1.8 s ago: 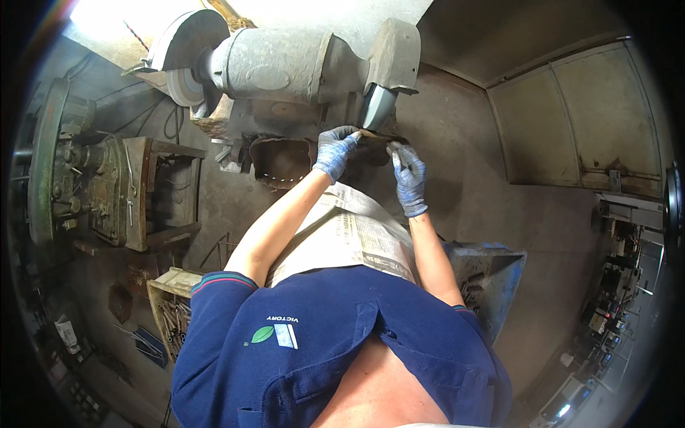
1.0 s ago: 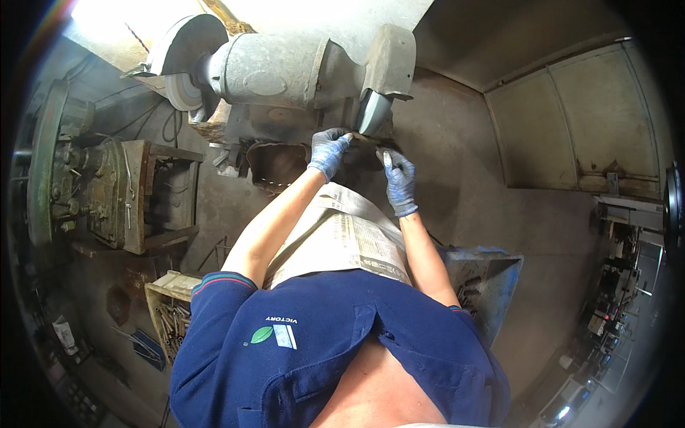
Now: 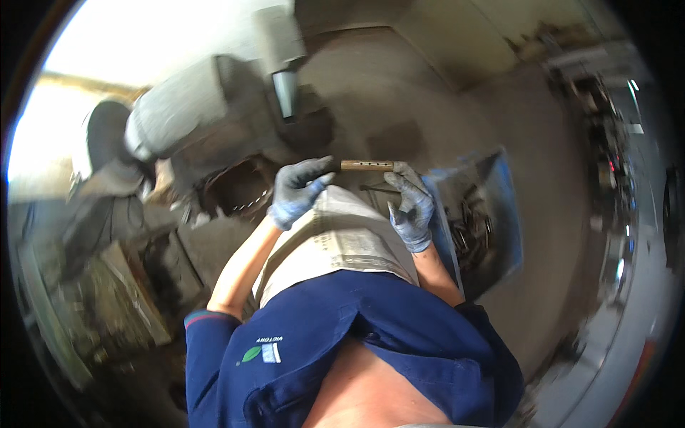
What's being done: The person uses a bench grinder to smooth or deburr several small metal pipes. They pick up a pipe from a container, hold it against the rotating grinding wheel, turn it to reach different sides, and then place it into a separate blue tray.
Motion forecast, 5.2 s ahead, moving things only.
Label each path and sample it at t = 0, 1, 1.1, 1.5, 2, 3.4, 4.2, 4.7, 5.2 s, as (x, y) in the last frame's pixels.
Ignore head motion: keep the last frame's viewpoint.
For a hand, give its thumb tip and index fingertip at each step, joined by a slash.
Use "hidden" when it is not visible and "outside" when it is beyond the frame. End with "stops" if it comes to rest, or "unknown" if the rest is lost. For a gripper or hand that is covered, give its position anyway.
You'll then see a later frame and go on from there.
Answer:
small metal pipe: hidden hidden hidden hidden hidden (289, 174) (294, 134) (299, 129) (276, 135)
left hand: (331, 178)/(331, 164) (192, 283)/(191, 279) (193, 332)/(192, 329) (250, 376)/(243, 376) (238, 368)/(235, 366) (267, 185)/(265, 174) (277, 142)/(278, 139) (283, 135)/(285, 132) (263, 142)/(266, 140)
right hand: (385, 199)/(389, 175) (344, 187)/(337, 183) (339, 185)/(331, 184) (314, 188)/(309, 186) (319, 188)/(314, 188) (316, 189)/(310, 174) (314, 155)/(309, 139) (318, 147)/(314, 134) (298, 150)/(294, 140)

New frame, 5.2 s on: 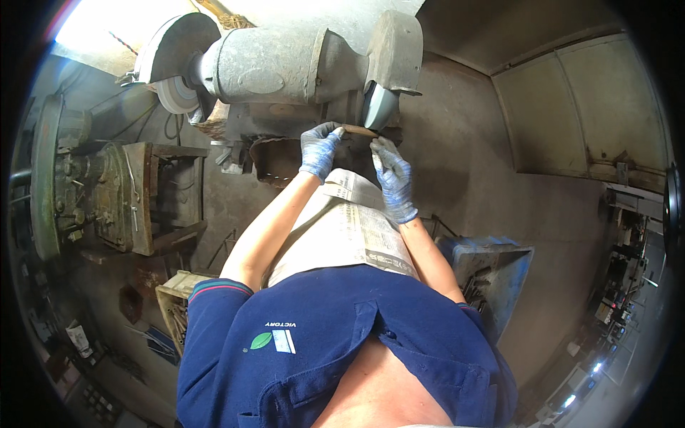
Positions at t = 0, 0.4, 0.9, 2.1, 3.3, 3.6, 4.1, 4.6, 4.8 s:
small metal pipe: (360, 131) (371, 134) (355, 152) (375, 144) (380, 132) (365, 131) (351, 131) (373, 181) (385, 196)
left hand: (343, 129)/(347, 129) (355, 130)/(358, 130) (331, 151)/(334, 147) (352, 143)/(355, 140) (362, 128)/(365, 129) (350, 124)/(352, 126) (333, 133)/(334, 130) (347, 180)/(350, 170) (350, 192)/(356, 177)
right hand: (372, 157)/(374, 145) (385, 154)/(382, 146) (376, 180)/(372, 165) (391, 165)/(391, 155) (399, 149)/(393, 144) (386, 145)/(380, 141) (378, 149)/(368, 145) (383, 226)/(393, 197) (383, 238)/(394, 213)

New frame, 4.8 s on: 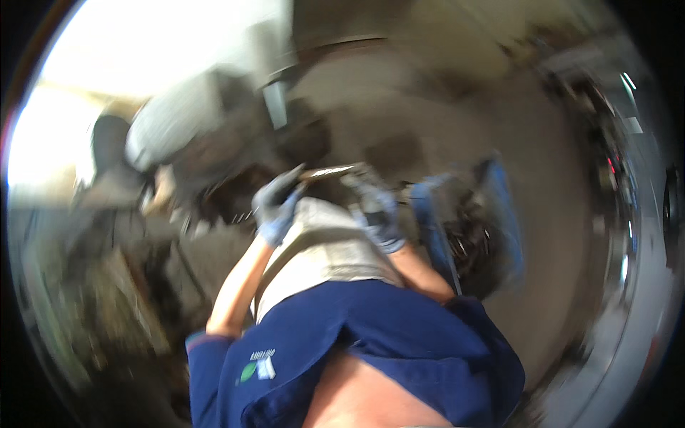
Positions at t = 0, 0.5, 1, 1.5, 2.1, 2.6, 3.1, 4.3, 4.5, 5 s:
small metal pipe: (330, 171) (459, 217) hidden hidden hidden hidden hidden hidden hidden hidden
small metal pipe: hidden hidden hidden hidden hidden hidden hidden (285, 190) (291, 178) (298, 154)
left hand: (301, 186)/(298, 171) (265, 203)/(264, 198) (218, 240)/(218, 237) (255, 374)/(250, 372) (261, 374)/(256, 374) (266, 367)/(260, 368) (242, 367)/(243, 369) (260, 210)/(250, 191) (273, 197)/(270, 189) (277, 163)/(280, 159)
right hand: (347, 207)/(344, 180) (453, 228)/(458, 224) (378, 197)/(377, 186) (315, 211)/(308, 209) (322, 208)/(315, 206) (319, 208)/(313, 206) (321, 211)/(315, 210) (316, 204)/(306, 190) (321, 198)/(312, 181) (323, 173)/(317, 158)

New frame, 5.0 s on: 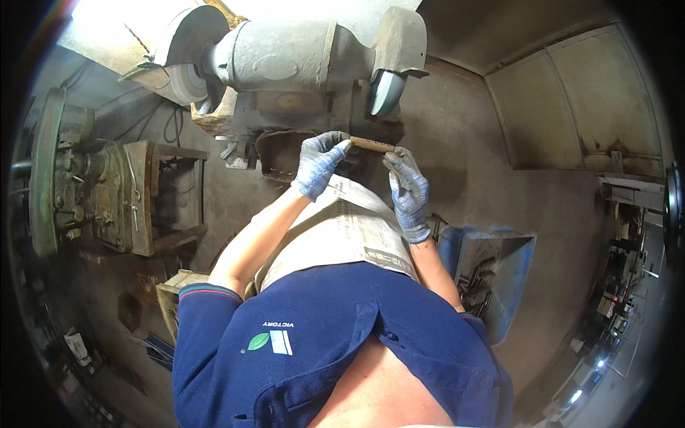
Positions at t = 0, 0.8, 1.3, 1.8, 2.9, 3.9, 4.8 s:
small metal pipe: (372, 146) (378, 124) (373, 124) (364, 119) (380, 144) (361, 120) (361, 123)
left hand: (350, 143)/(353, 141) (364, 120)/(367, 120) (360, 120)/(362, 121) (348, 115)/(351, 117) (355, 140)/(356, 140) (345, 116)/(347, 119) (341, 127)/(344, 125)
right hand: (386, 175)/(388, 158) (396, 141)/(394, 132) (395, 139)/(390, 133) (387, 132)/(378, 128) (395, 178)/(395, 158) (379, 138)/(378, 129) (384, 148)/(380, 135)

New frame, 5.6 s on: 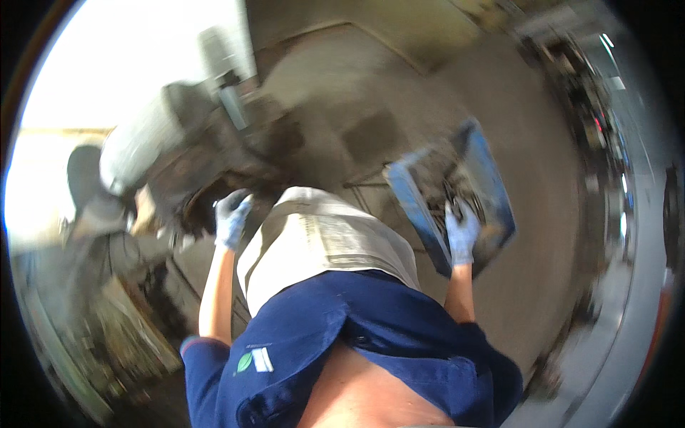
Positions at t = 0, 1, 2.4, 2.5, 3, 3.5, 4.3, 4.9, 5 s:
small metal pipe: hidden hidden (272, 196) (272, 188) (283, 152) (283, 119) (282, 119) (266, 140) (274, 147)
left hand: (252, 198)/(253, 194) (279, 383)/(272, 381) (252, 208)/(261, 201) (251, 201)/(257, 192) (262, 165)/(260, 158) (266, 129)/(266, 126) (263, 126)/(266, 124) (243, 153)/(247, 151) (244, 156)/(252, 157)
right hand: (446, 206)/(454, 197) (298, 200)/(289, 199) (298, 200)/(285, 193) (300, 193)/(289, 186) (312, 158)/(302, 150) (307, 132)/(302, 120) (304, 121)/(297, 118) (297, 154)/(287, 138) (306, 171)/(297, 145)

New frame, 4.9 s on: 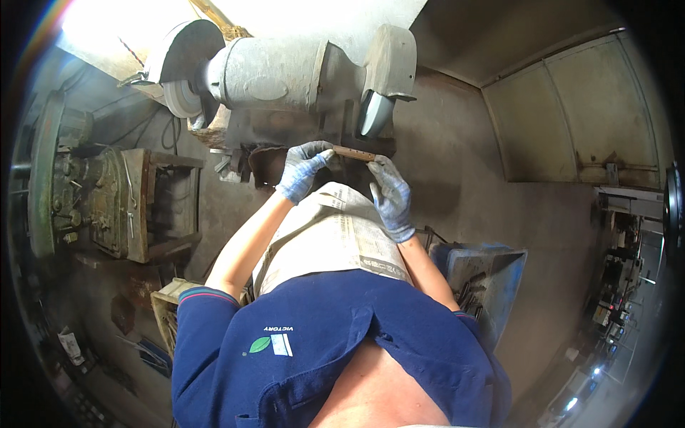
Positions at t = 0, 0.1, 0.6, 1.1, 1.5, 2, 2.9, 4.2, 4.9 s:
small metal pipe: (354, 154) (358, 164) (370, 162) (375, 143) (362, 140) (372, 143) (377, 197) hidden hidden
left hand: (330, 150)/(334, 150) (331, 155)/(336, 159) (348, 161)/(349, 158) (357, 141)/(359, 141) (348, 138)/(350, 137) (357, 138)/(359, 138) (351, 195)/(355, 184) (195, 318)/(194, 315) (214, 322)/(213, 319)
right hand: (370, 181)/(371, 164) (369, 199)/(376, 176) (384, 191)/(384, 175) (392, 164)/(390, 155) (381, 157)/(379, 150) (392, 157)/(387, 152) (380, 244)/(392, 214) (379, 218)/(376, 209) (369, 219)/(365, 211)

